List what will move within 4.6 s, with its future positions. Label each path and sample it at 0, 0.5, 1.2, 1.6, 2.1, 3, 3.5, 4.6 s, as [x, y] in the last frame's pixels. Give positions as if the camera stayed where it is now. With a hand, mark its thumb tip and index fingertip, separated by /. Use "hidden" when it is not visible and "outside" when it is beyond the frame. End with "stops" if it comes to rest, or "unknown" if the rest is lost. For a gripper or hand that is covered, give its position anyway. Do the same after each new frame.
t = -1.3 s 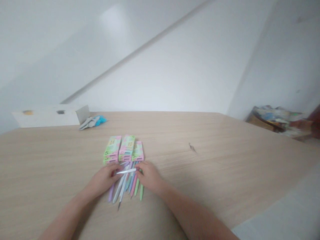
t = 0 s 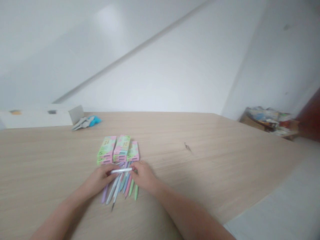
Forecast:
left hand: [119, 173]/[122, 170] [119, 174]/[121, 174] [105, 167]/[110, 164] [107, 170]/[113, 169] [99, 169]/[102, 166] [102, 171]/[108, 163] [105, 170]/[111, 163] [107, 172]/[111, 174]

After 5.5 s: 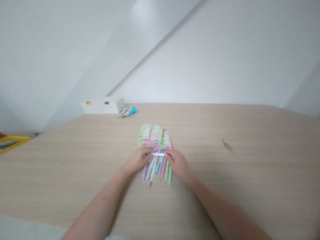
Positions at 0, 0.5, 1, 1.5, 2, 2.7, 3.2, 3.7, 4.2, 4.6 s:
small white pen tip: hidden hidden hidden hidden hidden hidden hidden hidden [161, 162] [165, 153]
left hand: [153, 155]/[156, 153] [153, 155]/[156, 154] [153, 155]/[156, 155] [152, 154]/[152, 156] [151, 156]/[150, 158] [152, 156]/[150, 158] [152, 157]/[150, 159] [152, 157]/[150, 159] [152, 156]/[151, 158] [152, 155]/[154, 156]
right hand: [166, 155]/[164, 155] [166, 155]/[163, 155] [165, 157]/[161, 155] [174, 156]/[170, 152] [171, 158]/[166, 153] [164, 162]/[158, 158] [165, 164]/[159, 161] [164, 165]/[160, 163] [163, 162]/[163, 162] [168, 155]/[165, 152]

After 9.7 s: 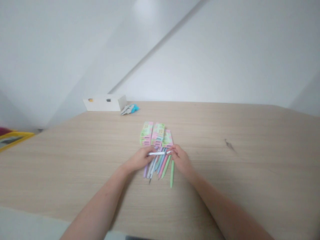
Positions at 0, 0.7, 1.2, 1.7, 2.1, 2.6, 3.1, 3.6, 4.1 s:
right hand: [173, 151]/[169, 151] [171, 152]/[170, 151] [170, 150]/[170, 150] [170, 151]/[170, 151] [167, 153]/[167, 153] [167, 154]/[165, 150] [159, 171]/[151, 168] [160, 172]/[152, 167] [158, 175]/[153, 172]

